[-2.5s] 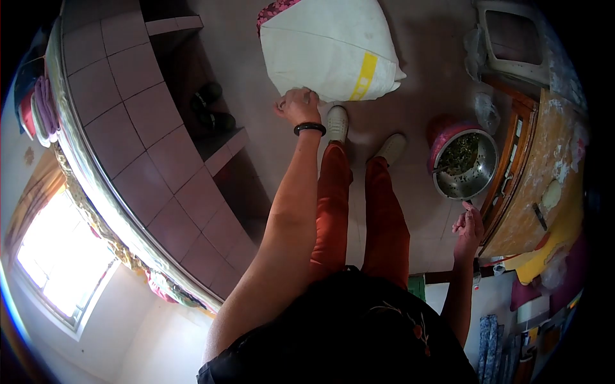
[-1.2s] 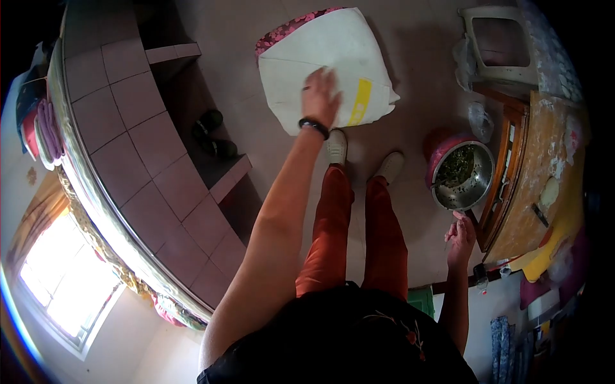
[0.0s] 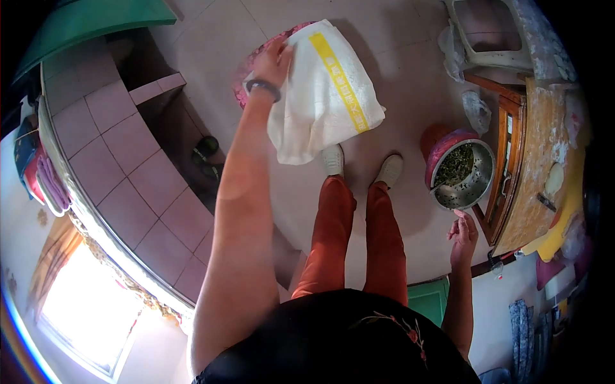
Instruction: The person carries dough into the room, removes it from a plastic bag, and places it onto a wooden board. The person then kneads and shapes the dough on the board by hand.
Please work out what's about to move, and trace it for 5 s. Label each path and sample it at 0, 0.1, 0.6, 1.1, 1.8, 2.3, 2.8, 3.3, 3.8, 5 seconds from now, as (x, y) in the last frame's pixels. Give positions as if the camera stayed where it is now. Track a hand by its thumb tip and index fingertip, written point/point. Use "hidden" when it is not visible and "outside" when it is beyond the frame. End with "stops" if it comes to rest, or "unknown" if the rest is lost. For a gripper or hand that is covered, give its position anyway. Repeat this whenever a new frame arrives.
white woven sack with yellow stripe: (322, 91) (319, 92) (306, 96) (313, 95) (317, 90) (312, 93) (323, 97) (329, 103) (365, 150) (329, 203)
yellow-legged stool with pink floral cushion: (252, 69) (252, 69) (252, 69) (252, 69) (252, 69) (363, 129) (366, 148) (361, 148) (473, 169) (406, 243)
left hand: (291, 50)/(284, 38) (278, 69)/(270, 61) (223, 102)/(219, 93) (280, 65)/(263, 53) (290, 44)/(268, 26) (317, 48)/(301, 27) (339, 53)/(328, 24) (347, 57)/(334, 25) (402, 142)/(411, 110) (372, 232)/(375, 228)
right hand: (464, 217)/(456, 210) (464, 215)/(456, 208) (456, 212)/(449, 205) (450, 212)/(443, 205) (458, 218)/(451, 212) (478, 221)/(471, 216) (499, 294)/(496, 279) (469, 310)/(467, 297) (484, 319)/(481, 306) (474, 292)/(468, 278)

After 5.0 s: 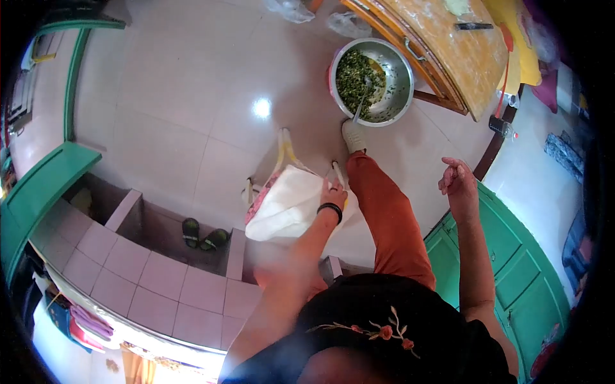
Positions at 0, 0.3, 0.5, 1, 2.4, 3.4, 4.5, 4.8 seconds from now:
white woven sack with yellow stripe: (293, 204) (295, 207) (314, 205) (319, 207) (322, 193) (322, 193) hidden hidden
yellow-legged stool with pink floral cushion: (269, 184) (298, 142) stops
large lump of dough: (457, 6) (457, 6) (457, 6) (457, 6) (457, 6) outside (512, 63) (512, 66)
left hand: (340, 198)/(343, 192) (347, 208)/(350, 186) (306, 204)/(281, 179) (305, 201)/(285, 176) (477, 98)/(464, 91) (410, 65)/(409, 59) (382, 72)/(379, 52) (354, 36)/(350, 33)
right hand: (461, 166)/(444, 159) (450, 165)/(435, 159) (447, 164)/(431, 159) (480, 143)/(459, 134) (515, 123)/(503, 97) outside (530, 71)/(525, 64) (529, 77)/(527, 70)

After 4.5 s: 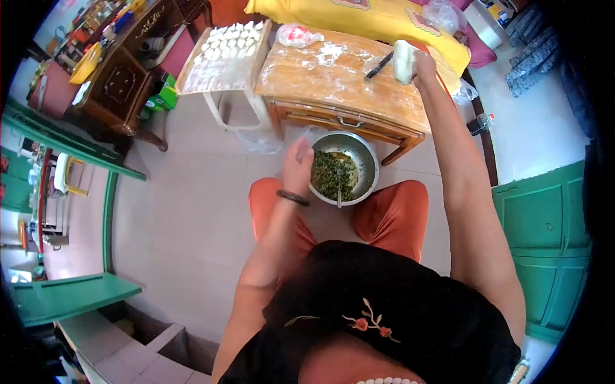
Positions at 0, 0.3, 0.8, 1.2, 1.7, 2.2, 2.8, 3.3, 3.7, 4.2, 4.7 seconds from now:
steel bowl of green filling: (342, 169) (342, 169) (342, 169) (342, 169) (340, 169) (337, 166) (271, 164) (243, 150) stops
large lump of dough: (404, 61) (405, 64) (374, 62) (352, 65) stops
left hand: (309, 149)/(303, 138) (285, 137)/(288, 138) (311, 103)/(307, 104) unknown
right hand: (413, 50)/(409, 50) (416, 55)/(412, 53) (377, 50)/(377, 50) unknown

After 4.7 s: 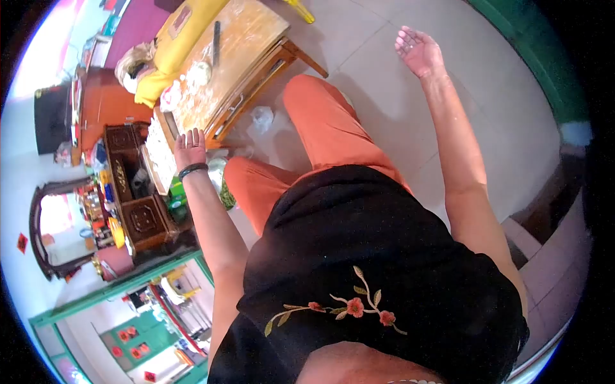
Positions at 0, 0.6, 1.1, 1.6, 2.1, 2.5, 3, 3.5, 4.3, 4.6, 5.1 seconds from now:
left hand: (178, 137)/(183, 133) (182, 146)/(190, 142) (279, 195)/(282, 195) (263, 182)/(265, 182) (252, 153)/(255, 153) (256, 161)/(259, 161) (258, 171)/(261, 171) (258, 156)/(262, 157) (218, 202)/(220, 201) (187, 165)/(174, 164) (188, 144)/(195, 141)
right hand: (416, 32)/(402, 28) (417, 51)/(407, 49) (413, 52)/(406, 52) (368, 30)/(363, 33) (328, 31)/(329, 38) (323, 32)/(324, 38) (336, 27)/(338, 32) (334, 28)/(341, 35) (348, 25)/(348, 29) (304, 12)/(305, 16) (300, 11)/(310, 19)

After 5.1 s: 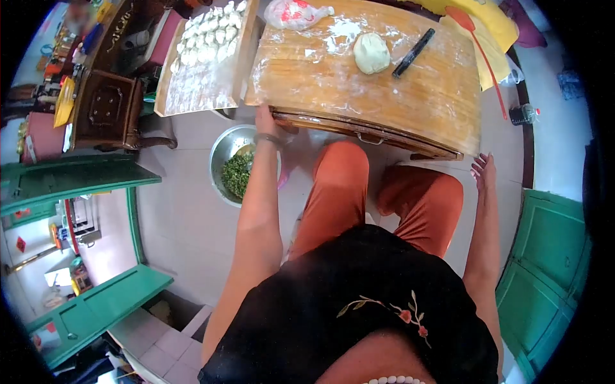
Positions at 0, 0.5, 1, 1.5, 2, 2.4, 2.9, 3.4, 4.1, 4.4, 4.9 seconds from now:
large lump of dough: (372, 53) (372, 53) (372, 53) (372, 53) (372, 53) (364, 56) (347, 72) (354, 89) (359, 89) (358, 98) (359, 83)
left hand: (262, 100)/(269, 100) (258, 102)/(264, 105) (265, 118)/(277, 119) (281, 112)/(271, 97) (345, 78)/(342, 63) (343, 72)/(340, 62) (333, 75)/(327, 68) (345, 80)/(336, 73) (350, 86)/(341, 76) (352, 85)/(352, 73) (349, 76)/(340, 70)
right hand: (489, 152)/(479, 153) (484, 153)/(465, 152) (488, 151)/(473, 151) (406, 46)/(404, 43) (382, 39)/(386, 21) (355, 45)/(366, 31) (361, 53)/(368, 52) (359, 58)/(361, 69) (356, 54)/(361, 63) (356, 68)/(362, 74) (353, 46)/(356, 60)

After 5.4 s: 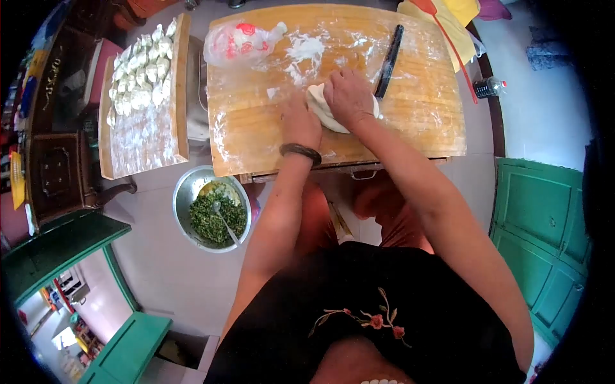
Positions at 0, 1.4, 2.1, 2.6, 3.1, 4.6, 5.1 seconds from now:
large lump of dough: (336, 108) (338, 109) (349, 114) (336, 121) (341, 111) (364, 98) (398, 115)
black rolling pin: (389, 60) (389, 60) (389, 60) (287, 51) (263, 72) (275, 69) (275, 69)
left hand: (310, 105)/(303, 97) (320, 105)/(319, 95) (329, 114)/(330, 100) (328, 118)/(318, 105) (328, 112)/(325, 100) (352, 102)/(344, 95) (386, 117)/(391, 105)
right hand: (329, 83)/(335, 83) (333, 89)/(339, 91) (375, 73)/(392, 70) (288, 65)/(304, 45) (278, 83)/(282, 62) (365, 75)/(369, 78) (401, 99)/(403, 100)

